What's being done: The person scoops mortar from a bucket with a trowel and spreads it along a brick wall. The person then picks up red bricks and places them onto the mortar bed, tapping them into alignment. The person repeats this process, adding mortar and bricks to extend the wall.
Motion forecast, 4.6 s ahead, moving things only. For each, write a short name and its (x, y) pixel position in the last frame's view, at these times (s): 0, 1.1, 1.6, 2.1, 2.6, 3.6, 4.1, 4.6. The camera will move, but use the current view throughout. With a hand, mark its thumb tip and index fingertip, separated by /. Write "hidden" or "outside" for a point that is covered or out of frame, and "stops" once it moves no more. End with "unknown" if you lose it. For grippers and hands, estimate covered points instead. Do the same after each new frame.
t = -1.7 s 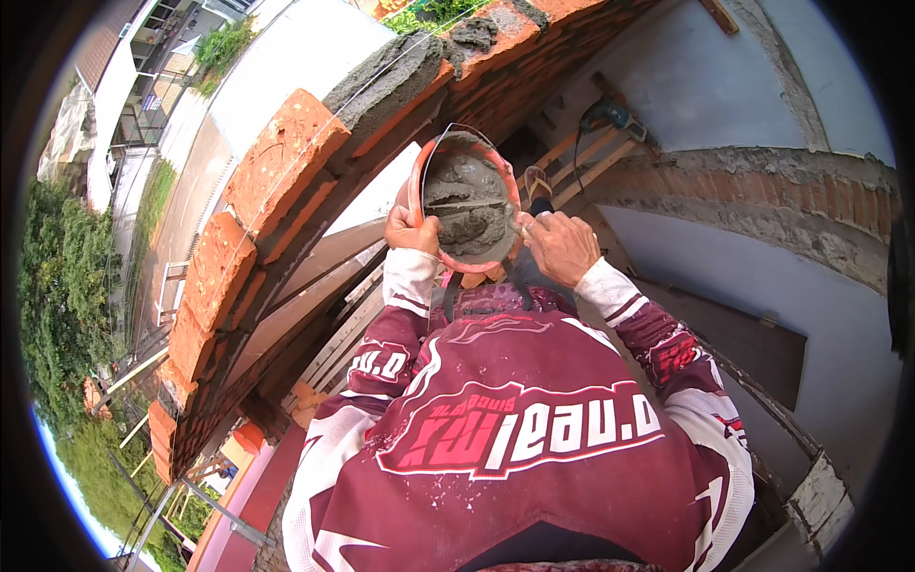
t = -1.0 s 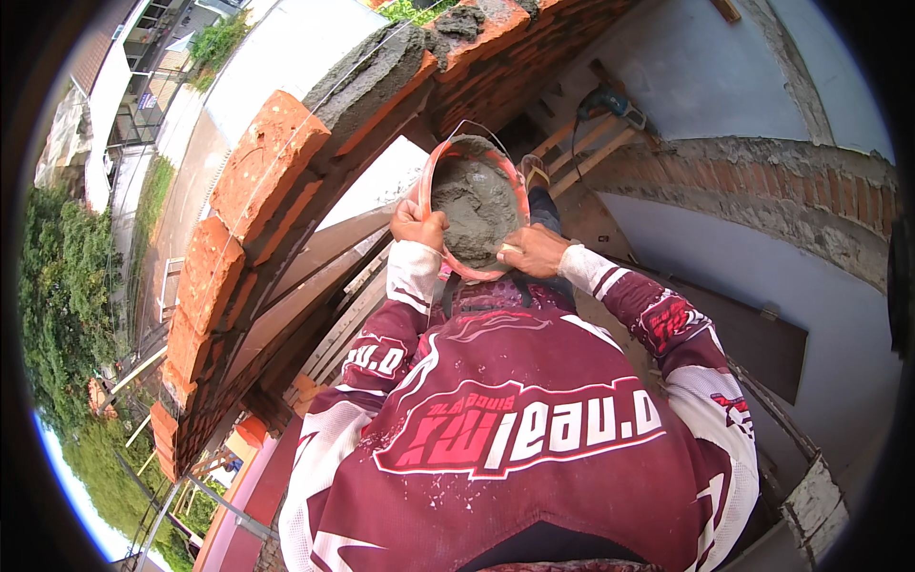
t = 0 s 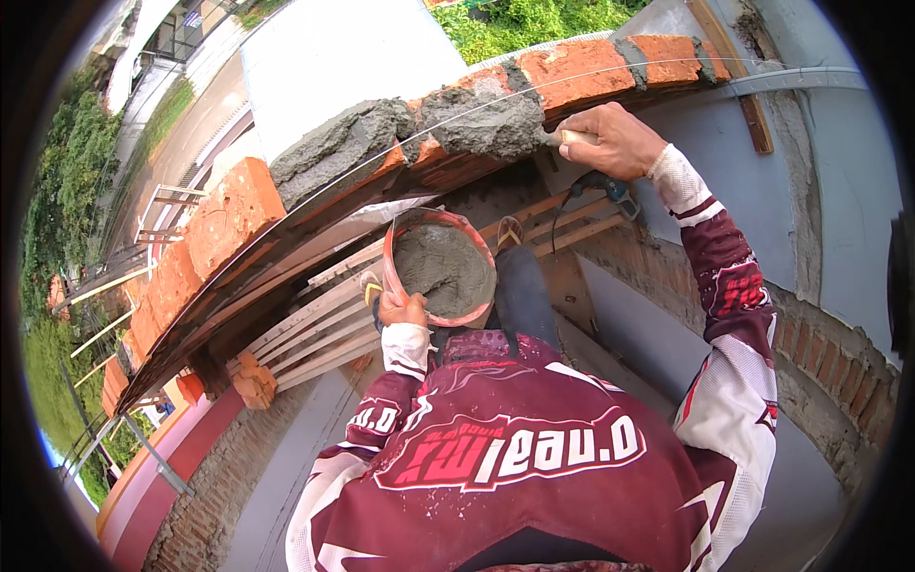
orange mortar bucket: (440, 267) (461, 255) (479, 240) (455, 245) (436, 261) (483, 245) (481, 235) (450, 252)
wooden-handled trowel: (526, 134) (503, 254) (488, 280) (541, 231) (548, 70) (484, 287) (503, 280) (573, 160)
left hand: (416, 296)/(404, 300) (427, 261)/(411, 264) (437, 253)/(421, 250) (429, 266)/(416, 267) (410, 284)/(398, 286) (444, 239)/(431, 234) (442, 256)/(427, 253) (422, 279)/(409, 281)
right hand: (566, 149)/(566, 142) (512, 275)/(521, 260) (498, 299)/(503, 300) (580, 251)/(590, 254) (594, 99)/(591, 85) (492, 303)/(503, 308) (524, 293)/(532, 306) (611, 175)/(621, 190)

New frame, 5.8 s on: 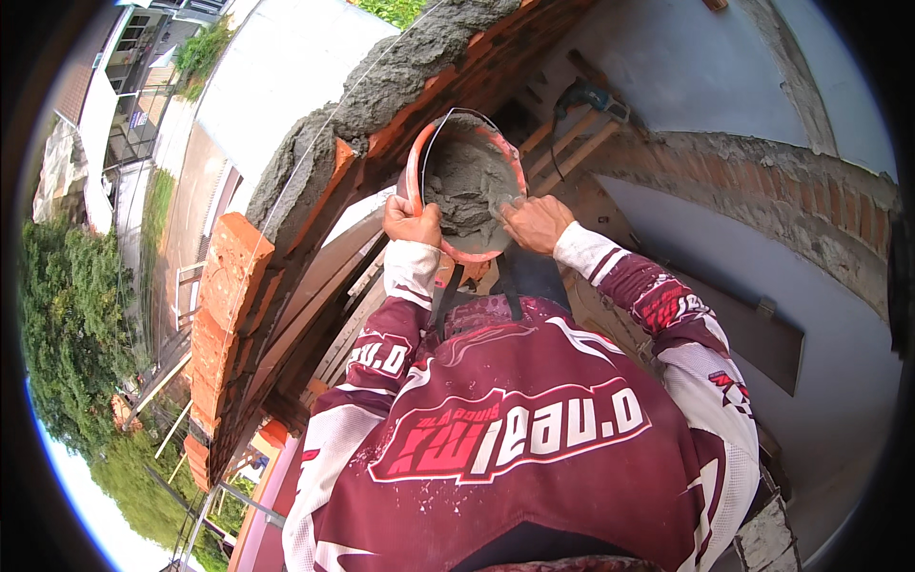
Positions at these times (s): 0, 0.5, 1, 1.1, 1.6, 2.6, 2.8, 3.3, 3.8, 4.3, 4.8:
orange mortar bucket: (466, 187) (483, 181) (484, 175) (482, 174) (453, 201) (479, 158) (480, 159) (503, 144) (503, 159) (488, 158) (461, 204)
wooden-handled trowel: (490, 203) (498, 219) (510, 219) (517, 209) (558, 9) (494, 182) (517, 140) (519, 187) (505, 211) (551, 170) outside
left hand: (431, 208)/(414, 216) (445, 189)/(427, 194) (443, 198)/(425, 198) (444, 199)/(426, 200) (432, 234)/(417, 239) (445, 180)/(428, 186) (448, 171)/(429, 177) (469, 151)/(451, 154) (456, 157)/(435, 158) (462, 179)/(447, 182) (437, 229)/(424, 226)
right hand: (511, 220)/(515, 208) (509, 233)/(517, 230) (526, 235)/(541, 240) (536, 224)/(551, 230) (595, 18)/(602, 18) (513, 201)/(518, 189) (519, 178)/(530, 166) (514, 209)/(527, 207) (514, 230)/(518, 238) (567, 187)/(567, 200) outside

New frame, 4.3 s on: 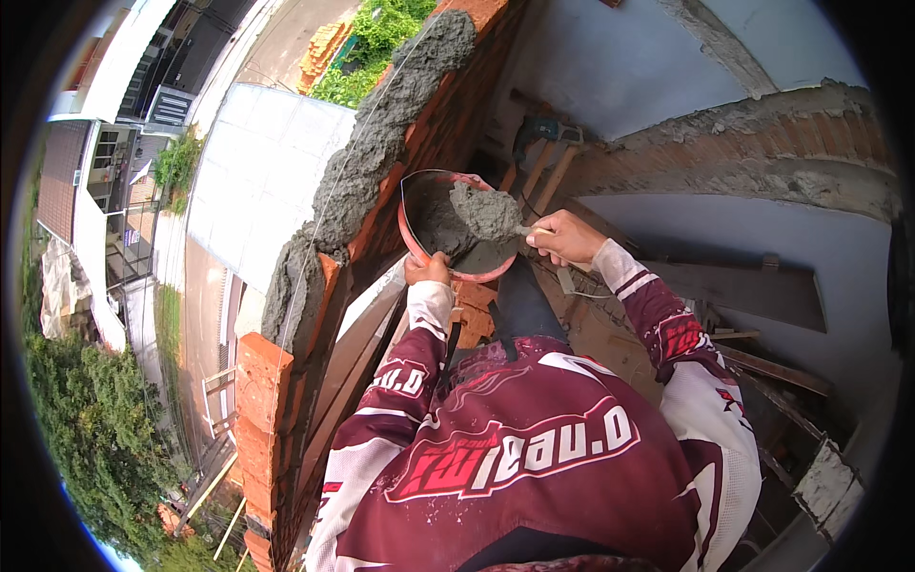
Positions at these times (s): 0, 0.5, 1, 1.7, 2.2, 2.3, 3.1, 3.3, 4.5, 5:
orange mortar bucket: (457, 229) (448, 276) (451, 274) (470, 195) (490, 175) (485, 176) (499, 183) (503, 180) (468, 251) (465, 276)
wooden-handled trowel: (512, 226) (474, 36) (485, 100) (521, 187) (494, 217) (510, 187) (537, 197) (537, 206) (526, 32) outside
left hand: (440, 255)/(428, 261) (432, 304)/(421, 304) (434, 296)/(419, 297) (437, 215)/(424, 224) (444, 188)/(431, 193) (447, 187)/(436, 190) (457, 201)/(444, 201) (467, 201)/(454, 200) (440, 274)/(426, 276) (436, 295)/(422, 298)
right hand: (529, 237)/(535, 248) (477, 30)/(475, 45) (523, 111)/(491, 126) (541, 208)/(544, 197) (512, 231)/(517, 218) (528, 222)/(533, 209) (560, 237)/(558, 207) (542, 229)/(548, 217) (529, 40)/(528, 57) (530, 9)/(500, 6)

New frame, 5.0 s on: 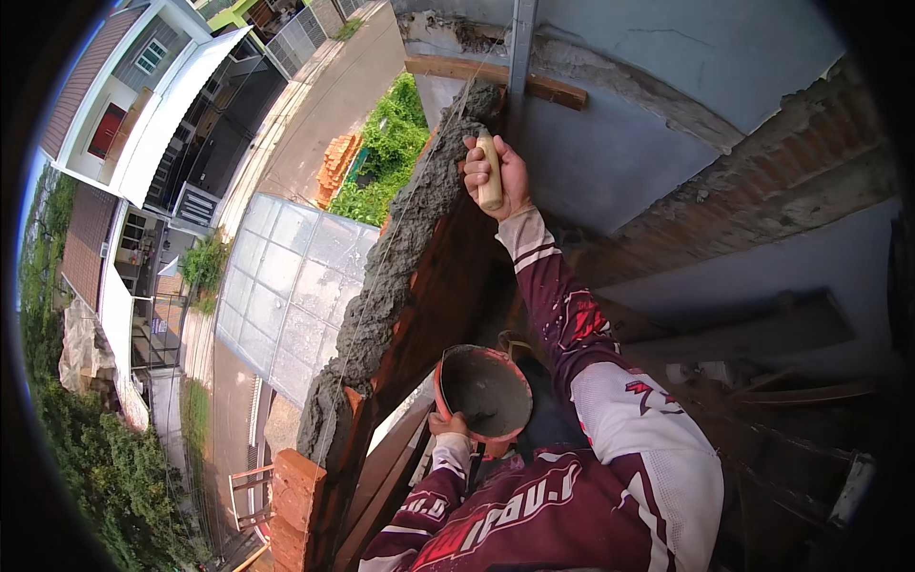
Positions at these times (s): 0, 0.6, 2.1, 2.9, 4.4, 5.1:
orange mortar bucket: (483, 393) (492, 326) (484, 336) (496, 342) (450, 436) (446, 433)
wooden-handled trowel: (482, 133) (518, 344) (543, 330) (525, 373) (503, 102) (448, 210)
left hand: (458, 413)/(445, 417) (476, 346)/(463, 353) (458, 354)/(447, 357) (455, 357)/(442, 360) (451, 464)/(444, 470) (446, 461)/(440, 466)
right hand: (501, 142)/(474, 145) (529, 368)/(530, 351) (554, 362)/(558, 344) (548, 384)/(552, 395) (516, 116)/(519, 111) (476, 242)/(475, 225)

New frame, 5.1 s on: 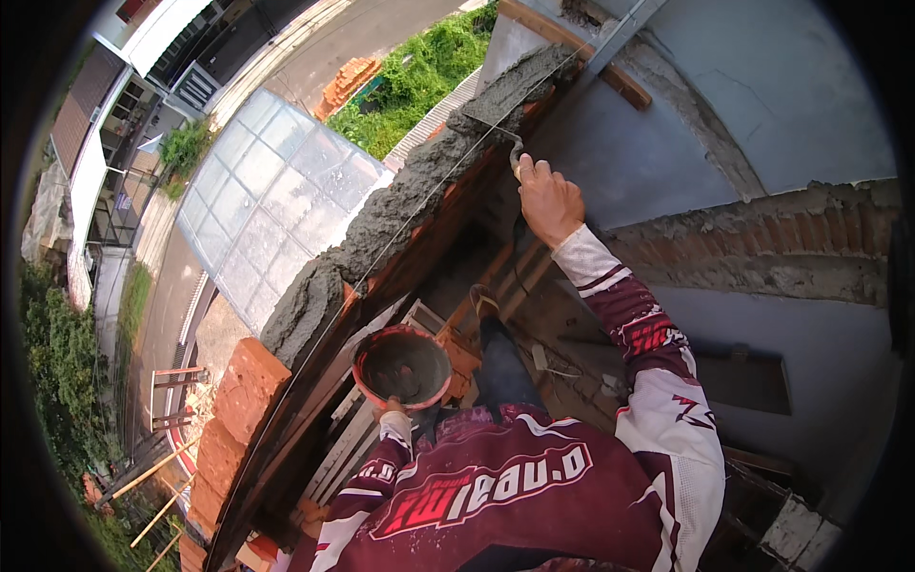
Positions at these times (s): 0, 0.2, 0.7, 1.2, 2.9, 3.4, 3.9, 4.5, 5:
wooden-handled trowel: (509, 139) (488, 157) (565, 38) (493, 94) (395, 301) (433, 374) (434, 214) (503, 95) (475, 320)
left hand: (395, 397)/(387, 401) (394, 396)/(388, 401) (400, 408)/(390, 412) (400, 411)/(397, 417) (380, 406)/(373, 409) (390, 383)/(375, 380) (391, 389)/(377, 392) (391, 404)/(381, 408) (397, 378)/(385, 380)
right hand: (525, 178)/(529, 162) (507, 200)/(507, 179) (575, 53)/(577, 51) (513, 111)/(516, 109) (412, 316)/(415, 320) (454, 382)/(464, 378) (463, 256)/(463, 245) (509, 103)/(512, 98) (504, 343)/(501, 326)

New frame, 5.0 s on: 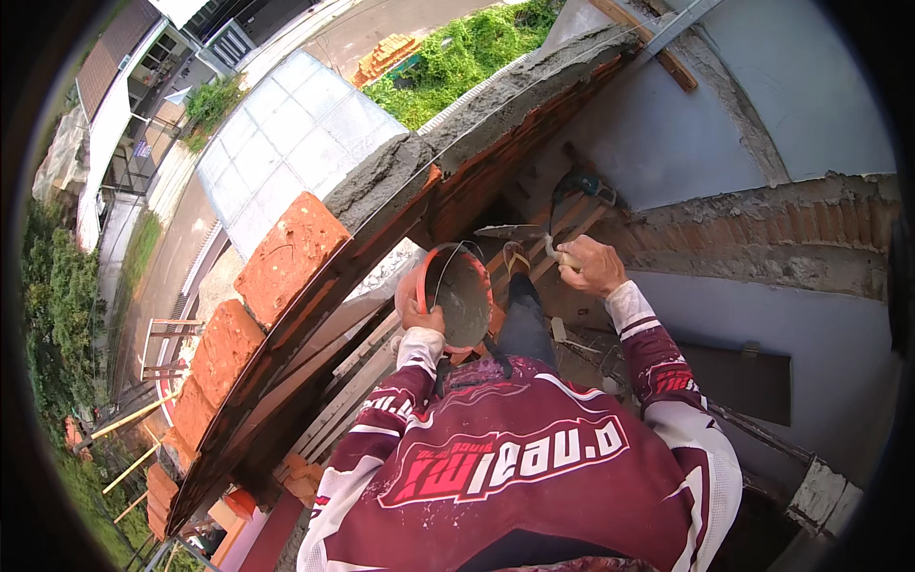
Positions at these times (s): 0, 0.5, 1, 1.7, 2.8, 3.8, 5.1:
orange mortar bucket: (449, 297) (496, 260) (507, 259) (483, 262) (481, 280) (497, 266) (446, 298)
wooden-handled trowel: (538, 236) (516, 269) (523, 286) (529, 292) (531, 275) (512, 276) (457, 307)
left hand: (436, 302)/(422, 303) (464, 264)/(453, 267) (461, 258)/(450, 258) (445, 266)/(427, 268) (449, 288)/(435, 289) (456, 261)/(439, 258) (430, 313)/(415, 318)
right hand: (563, 261)/(562, 245) (522, 296)/(530, 290) (535, 316)/(539, 301) (555, 310)/(561, 320) (549, 289)/(559, 280) (526, 295)/(530, 288) (486, 322)/(483, 298)

